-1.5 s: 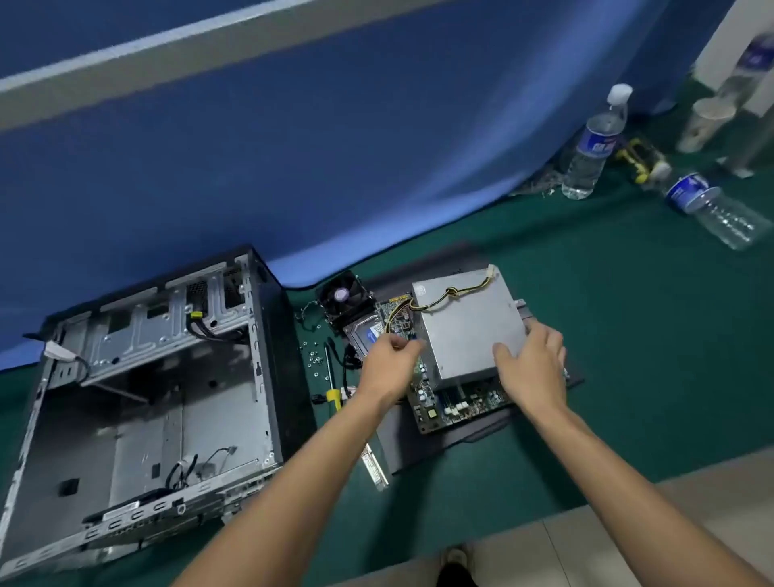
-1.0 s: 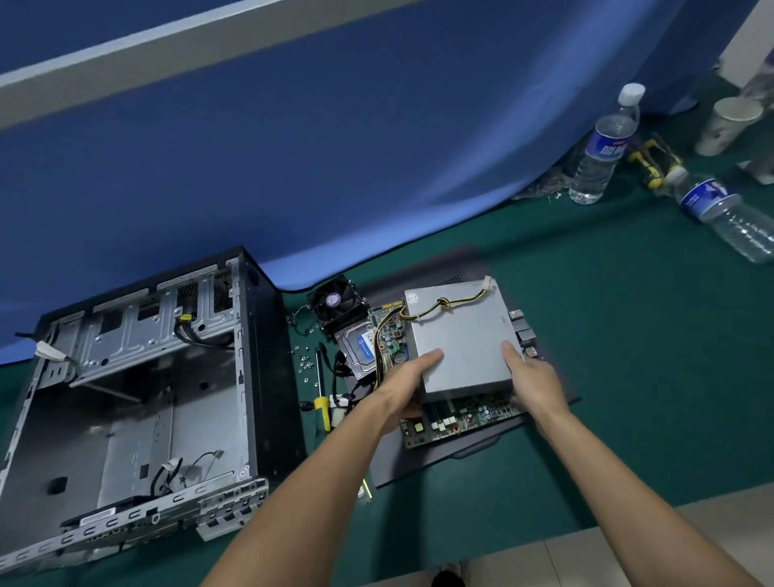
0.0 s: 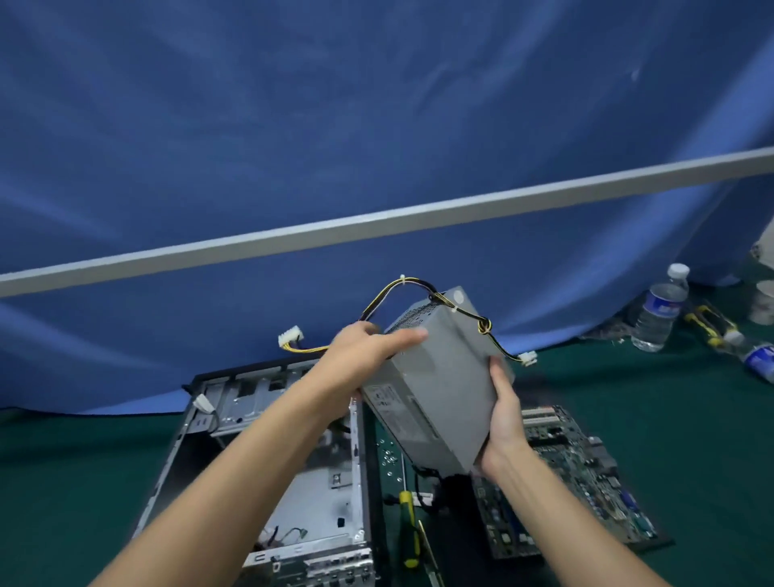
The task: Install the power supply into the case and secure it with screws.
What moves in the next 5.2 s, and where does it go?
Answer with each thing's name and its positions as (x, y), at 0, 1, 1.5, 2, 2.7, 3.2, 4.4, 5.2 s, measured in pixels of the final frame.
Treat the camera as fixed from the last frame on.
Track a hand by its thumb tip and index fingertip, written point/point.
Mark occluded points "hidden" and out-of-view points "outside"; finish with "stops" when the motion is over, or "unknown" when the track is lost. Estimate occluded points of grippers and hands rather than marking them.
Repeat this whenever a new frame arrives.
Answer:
gray power supply unit: (435, 385) (29, 460) (111, 483) (175, 475) (200, 481) (193, 500) (196, 508) (192, 510)
left hand: (429, 331)/(394, 338) (58, 396)/(82, 390) (147, 451)/(148, 392) (206, 433)/(199, 399) (225, 482)/(196, 434) (217, 496)/(174, 457) (179, 467)/(161, 506) (172, 466)/(162, 506)
right hand: (487, 353)/(448, 370) (180, 376)/(187, 428) (256, 442)/(241, 456) (250, 429)/(243, 458) (215, 444)/(215, 464) (216, 449)/(214, 472) (217, 450)/(226, 479) (206, 447)/(223, 461)

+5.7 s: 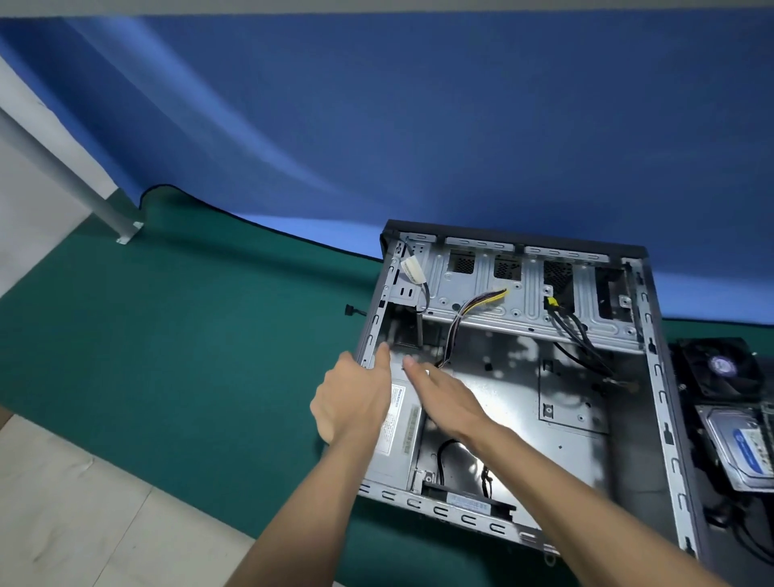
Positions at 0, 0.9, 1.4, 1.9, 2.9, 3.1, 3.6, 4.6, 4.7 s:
gray power supply unit: (394, 424) (379, 416) (387, 411) stops
green and yellow screwdriver: hidden hidden (673, 484) (673, 484) (673, 484) (673, 484) (659, 486) outside (717, 478)
small metal screw: hidden hidden hidden hidden (726, 378) (737, 367) hidden hidden hidden
left hand: (378, 345)/(356, 372) (418, 384)/(410, 357) (670, 404)/(666, 436) (658, 387)/(675, 417) (710, 367)/(698, 387) (728, 356)/(733, 392) (672, 376)/(685, 401) (563, 326)/(588, 344) (527, 331)/(551, 345)
right hand: (406, 354)/(409, 355) (594, 428)/(575, 434) (759, 455)/(750, 454) (656, 394)/(642, 393) (716, 373)/(733, 377) (725, 369)/(739, 372) (650, 456)/(655, 469) (741, 428)/(731, 434) (674, 460)/(666, 451)

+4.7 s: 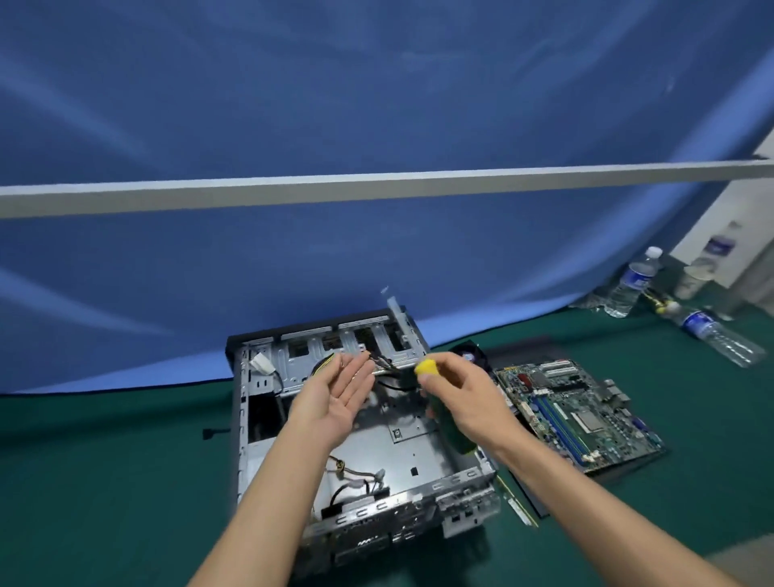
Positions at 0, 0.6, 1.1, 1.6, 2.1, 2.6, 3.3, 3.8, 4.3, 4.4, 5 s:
green and yellow screwdriver: (428, 370) (412, 523) outside outside outside outside outside outside outside outside outside
small metal screw: hidden (312, 438) (269, 563) (259, 556) (256, 548) (249, 571) (248, 577) (247, 583) stops
left hand: (345, 355)/(358, 356) (306, 436)/(325, 439) (276, 582)/(302, 586) (260, 576)/(277, 576) (255, 569)/(269, 571) (253, 586)/outside outside outside outside outside outside
right hand: (419, 376)/(413, 373) (395, 530)/(379, 485) outside outside outside outside outside outside outside outside outside

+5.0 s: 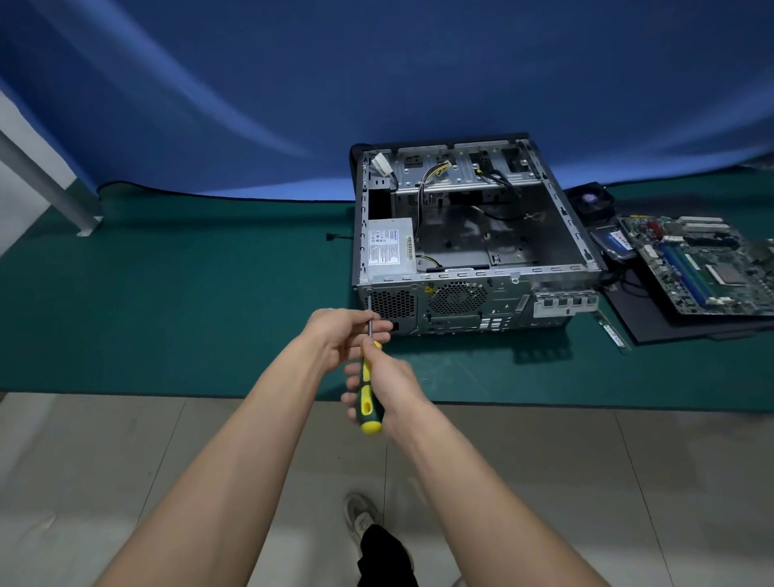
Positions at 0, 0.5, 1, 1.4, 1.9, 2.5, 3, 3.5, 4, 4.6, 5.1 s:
green and yellow screwdriver: (371, 351) (423, 300) (594, 172) (641, 187) (584, 219) (550, 217) (547, 217) (604, 182) (645, 136) (553, 237) (594, 296)
small metal screw: hidden hidden hidden hidden hidden hidden hidden (581, 190) (604, 148) (442, 182) (455, 237)
left hand: (372, 315)/(380, 319) (402, 271)/(406, 284) (517, 194)/(508, 199) (557, 193)/(560, 194) (556, 192)/(572, 192) (554, 195)/(563, 198) (553, 195)/(563, 196) (560, 178)/(566, 194) (592, 141)/(610, 165) (424, 173)/(454, 168) (456, 224)/(488, 228)
right hand: (359, 338)/(345, 369) (411, 278)/(419, 321) (572, 188)/(594, 196) (620, 204)/(639, 204) (570, 225)/(576, 232) (553, 221)/(550, 227) (548, 222)/(549, 229) (581, 192)/(585, 193) (602, 150)/(616, 158) (537, 237)/(532, 225) (577, 305)/(575, 307)

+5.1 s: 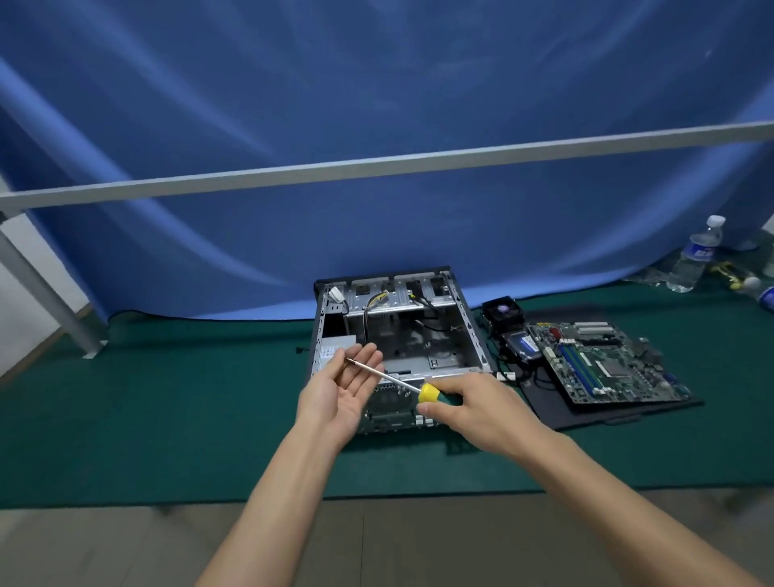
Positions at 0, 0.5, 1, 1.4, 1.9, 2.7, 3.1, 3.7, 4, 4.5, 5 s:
green and yellow screwdriver: (429, 393) (416, 470) (384, 504) (372, 493) (368, 485) (364, 484) (362, 477) (357, 481) (364, 476) (365, 484) (365, 486)
small metal screw: (347, 358) (355, 421) (354, 448) (358, 440) (362, 436) stops
left hand: (349, 350)/(366, 352) (353, 415)/(374, 417) (355, 447)/(364, 447) (360, 442)/(367, 444) (364, 443)/(370, 440) (369, 452)/(369, 457) (367, 449)/(370, 457) (366, 454)/(364, 459) (371, 455)/(373, 464) (365, 454)/(366, 468) (372, 347)/(373, 349)
right hand: (414, 400)/(424, 401) (407, 477)/(423, 484) (377, 505)/(382, 531) (370, 488)/(370, 518) (368, 480)/(366, 507) (354, 485)/(356, 502) (349, 471)/(343, 490) (344, 480)/(347, 498) (366, 472)/(348, 482) (363, 480)/(346, 497) (353, 486)/(358, 499)

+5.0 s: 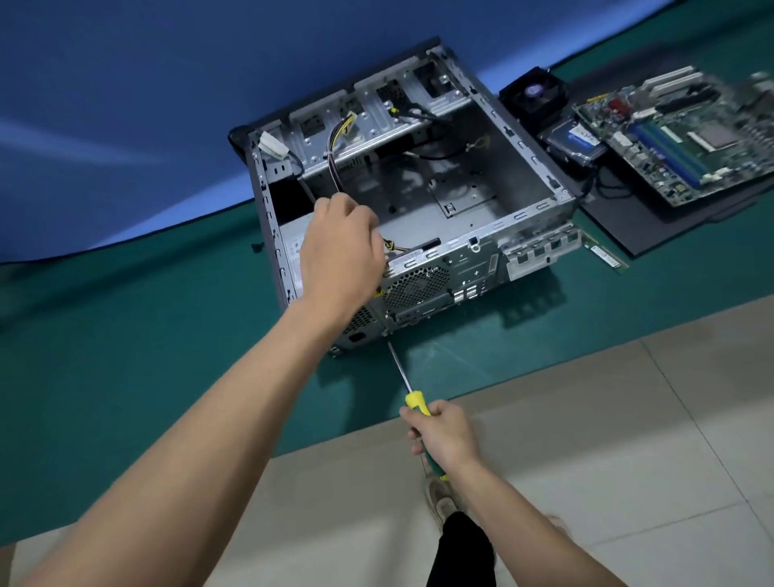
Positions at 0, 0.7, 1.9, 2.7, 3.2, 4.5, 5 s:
gray power supply unit: (295, 252) (307, 244) (307, 243) (306, 243) (307, 243) (315, 259) (315, 259)
left hand: (368, 221)/(369, 223) (365, 248)/(360, 254) (372, 247)/(363, 250) (362, 244)/(360, 254) (376, 243)/(361, 250) (404, 361)/(420, 369) (405, 359)/(416, 368)
right hand: (400, 408)/(414, 424) (407, 394)/(420, 412) (389, 404)/(398, 421) (394, 399)/(400, 413) (400, 387)/(402, 413) (414, 402)/(404, 424) (408, 416)/(416, 434)

